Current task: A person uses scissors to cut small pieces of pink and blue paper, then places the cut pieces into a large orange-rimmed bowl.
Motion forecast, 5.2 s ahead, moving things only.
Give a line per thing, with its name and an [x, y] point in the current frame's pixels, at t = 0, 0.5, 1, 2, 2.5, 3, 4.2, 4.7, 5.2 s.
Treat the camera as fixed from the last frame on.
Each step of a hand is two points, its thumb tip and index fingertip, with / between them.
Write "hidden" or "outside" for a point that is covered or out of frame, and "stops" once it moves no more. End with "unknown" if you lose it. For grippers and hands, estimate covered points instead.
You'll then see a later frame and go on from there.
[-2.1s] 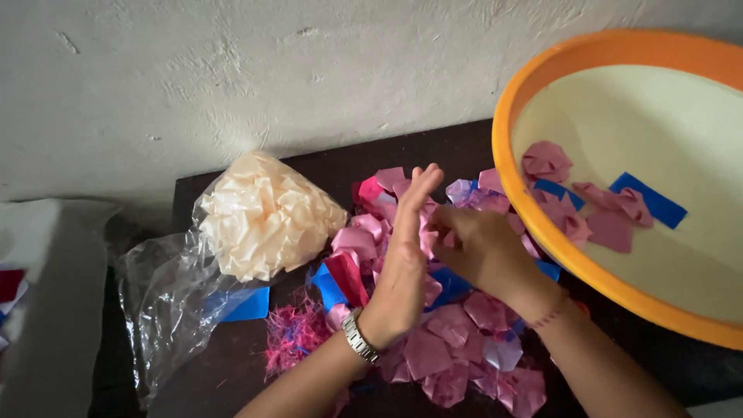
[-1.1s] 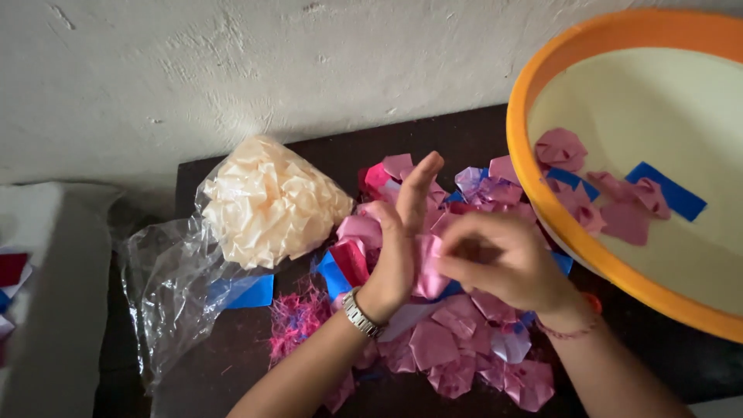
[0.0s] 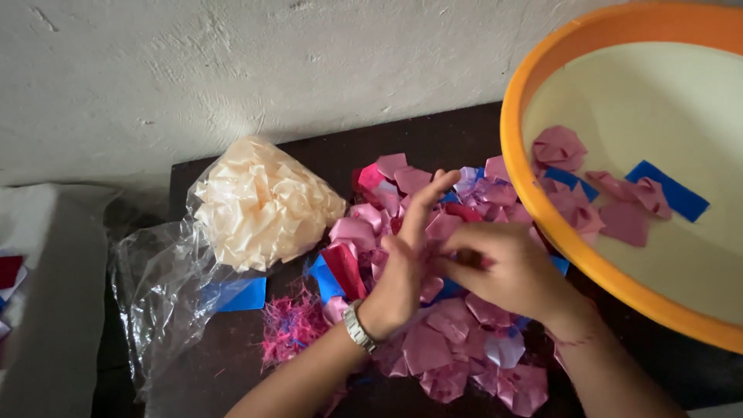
folded pink ribbon piece: [439, 236] [443, 230] [431, 229] [433, 206] [433, 295] [435, 292] [439, 290] [437, 294] [433, 296]
orange-handled scissors: [582, 309] [582, 309] [582, 309] [582, 309] [582, 309] [585, 300] [561, 380] [531, 376] [502, 372]
left hand: [381, 248]/[451, 179] [371, 277]/[452, 175] [386, 236]/[433, 170] [441, 223]/[442, 223] [416, 319]/[419, 307] [429, 326]/[424, 321] [427, 301]/[424, 300] [417, 299]/[415, 294] [416, 306]/[414, 304]
right hand: [430, 267]/[433, 264] [437, 262]/[433, 253] [446, 239]/[444, 231] [440, 237]/[448, 236] [540, 329]/[537, 300] [576, 333]/[597, 319] [561, 345]/[544, 369] unknown

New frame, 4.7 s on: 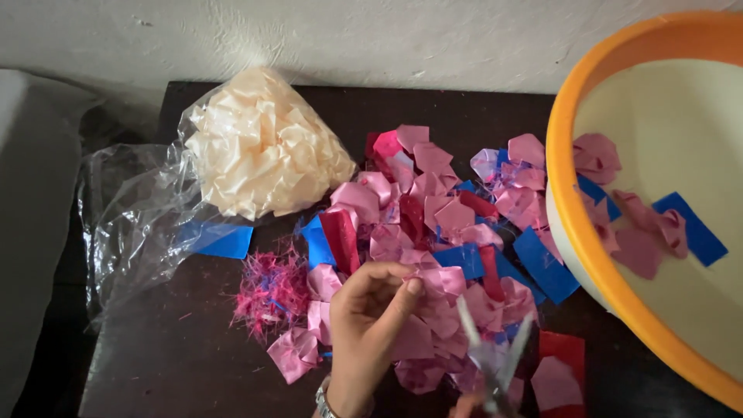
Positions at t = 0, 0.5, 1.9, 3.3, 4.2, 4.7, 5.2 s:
folded pink ribbon piece: [439, 282] [435, 284] [435, 319] [441, 287] [438, 284] [451, 296] [451, 294]
orange-handled scissors: [515, 385] [484, 374] [468, 353] [498, 358] [488, 326] [496, 352] [481, 323]
left hand: [417, 283]/[414, 277] [415, 290]/[412, 288] [446, 315]/[427, 304] [419, 296]/[415, 270] [421, 291]/[409, 259] [423, 298]/[395, 261] [435, 306]/[411, 270]

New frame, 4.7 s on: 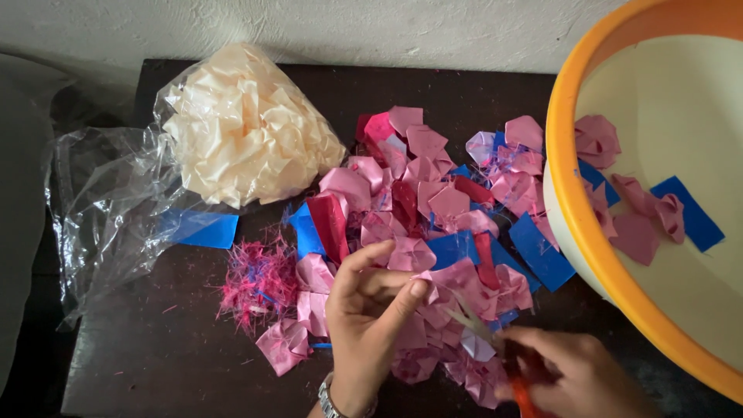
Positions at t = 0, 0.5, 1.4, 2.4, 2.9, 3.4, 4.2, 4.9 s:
folded pink ribbon piece: [450, 284] [451, 283] [459, 296] [459, 300] [465, 298] [467, 293] [480, 323] [476, 319]
orange-handled scissors: [499, 345] [491, 319] [480, 317] [477, 320] [489, 319] [564, 305] [585, 339] [574, 337]
left hand: [421, 287]/[391, 248] [434, 295]/[409, 258] [445, 303]/[430, 266] [445, 300]/[427, 267] [445, 299]/[427, 266] [442, 297]/[431, 263] [427, 278]/[437, 263] [446, 303]/[435, 258]
right hand: [507, 393]/[497, 342] [489, 368]/[496, 311] [475, 361]/[484, 301] [468, 364]/[481, 311] [477, 361]/[487, 300] [503, 360]/[521, 303] [502, 334]/[532, 316] [494, 330]/[523, 312]

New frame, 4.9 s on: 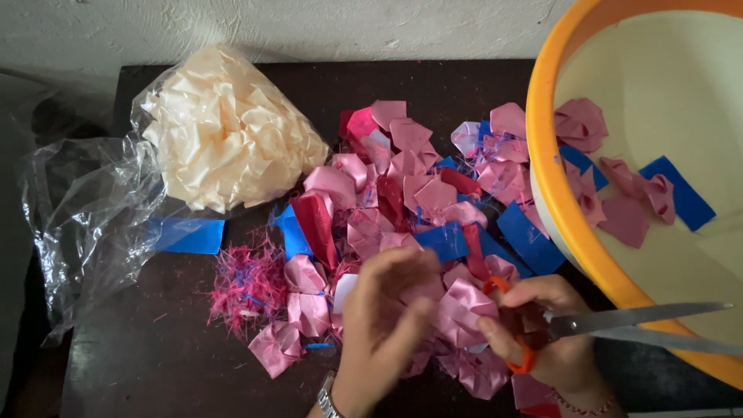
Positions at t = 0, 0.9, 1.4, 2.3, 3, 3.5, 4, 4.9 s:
folded pink ribbon piece: [464, 313] [458, 314] [461, 315] [467, 310] [457, 300] [726, 349] outside [595, 151]
orange-handled scissors: [562, 327] [551, 330] [562, 332] [565, 328] [576, 310] outside outside [463, 357]
left hand: [428, 301]/[416, 256] [418, 283]/[438, 268] [397, 292]/[409, 250] [444, 303]/[432, 260] [382, 286]/[400, 264] [406, 288]/[409, 274] [431, 308]/[430, 291] [403, 303]/[425, 284]
right hand: [484, 323]/[511, 304] [475, 327]/[502, 308] [481, 328]/[507, 310] [485, 325]/[514, 304] [488, 314]/[523, 291] outside outside [460, 417]/[437, 382]

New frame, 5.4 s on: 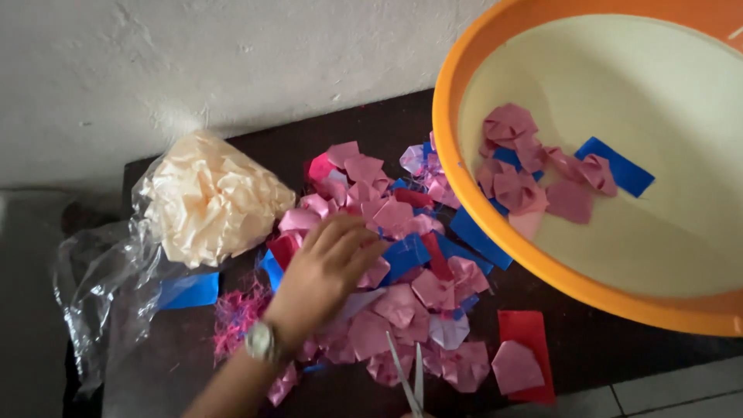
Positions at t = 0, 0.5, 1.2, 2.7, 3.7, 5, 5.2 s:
orange-handled scissors: [441, 373] [452, 393] [421, 270] [447, 266] [415, 285] [441, 280] [475, 238]
folded pink ribbon piece: [371, 272] [374, 288] [366, 183] [376, 202] [366, 209] [354, 222] [388, 255]
left hand: [374, 259]/[388, 243] [382, 282]/[381, 279] [354, 199]/[353, 192] [356, 208]/[346, 190] [361, 211]/[362, 192] [349, 243]/[355, 228] [381, 277]/[383, 256]

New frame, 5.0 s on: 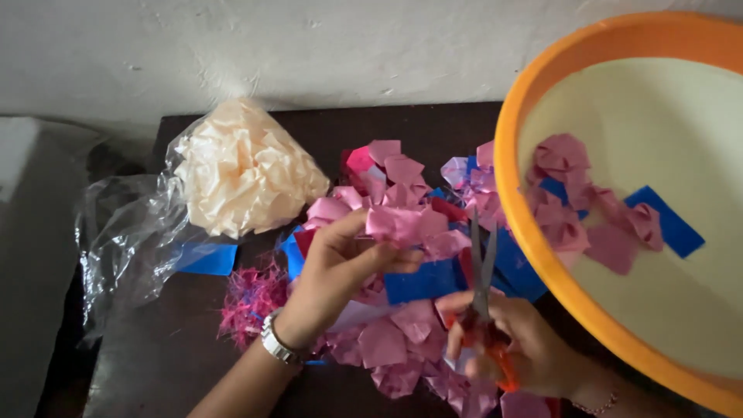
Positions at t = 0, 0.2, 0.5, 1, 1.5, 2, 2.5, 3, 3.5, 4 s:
orange-handled scissors: [481, 304] [520, 267] [522, 272] [520, 286] [524, 285] [522, 275] [467, 299] [455, 295] stops
folded pink ribbon piece: [401, 225] [426, 266] [447, 292] [446, 302] [444, 293] [438, 296] [400, 270] [393, 271] stops
left hand: [395, 246]/[404, 232] [418, 288]/[425, 267] [430, 310]/[438, 281] [444, 326]/[448, 281] [443, 304]/[449, 270] [440, 299]/[442, 270] [415, 271]/[416, 266] [411, 277]/[412, 264] [414, 282]/[414, 276] [409, 287]/[416, 277]
right hand: [461, 364]/[440, 309] [457, 311]/[471, 278] [454, 308]/[473, 278] [452, 321]/[469, 287] [457, 319]/[478, 284] [453, 311]/[474, 281] [452, 353]/[460, 279] [456, 351]/[464, 293] stops

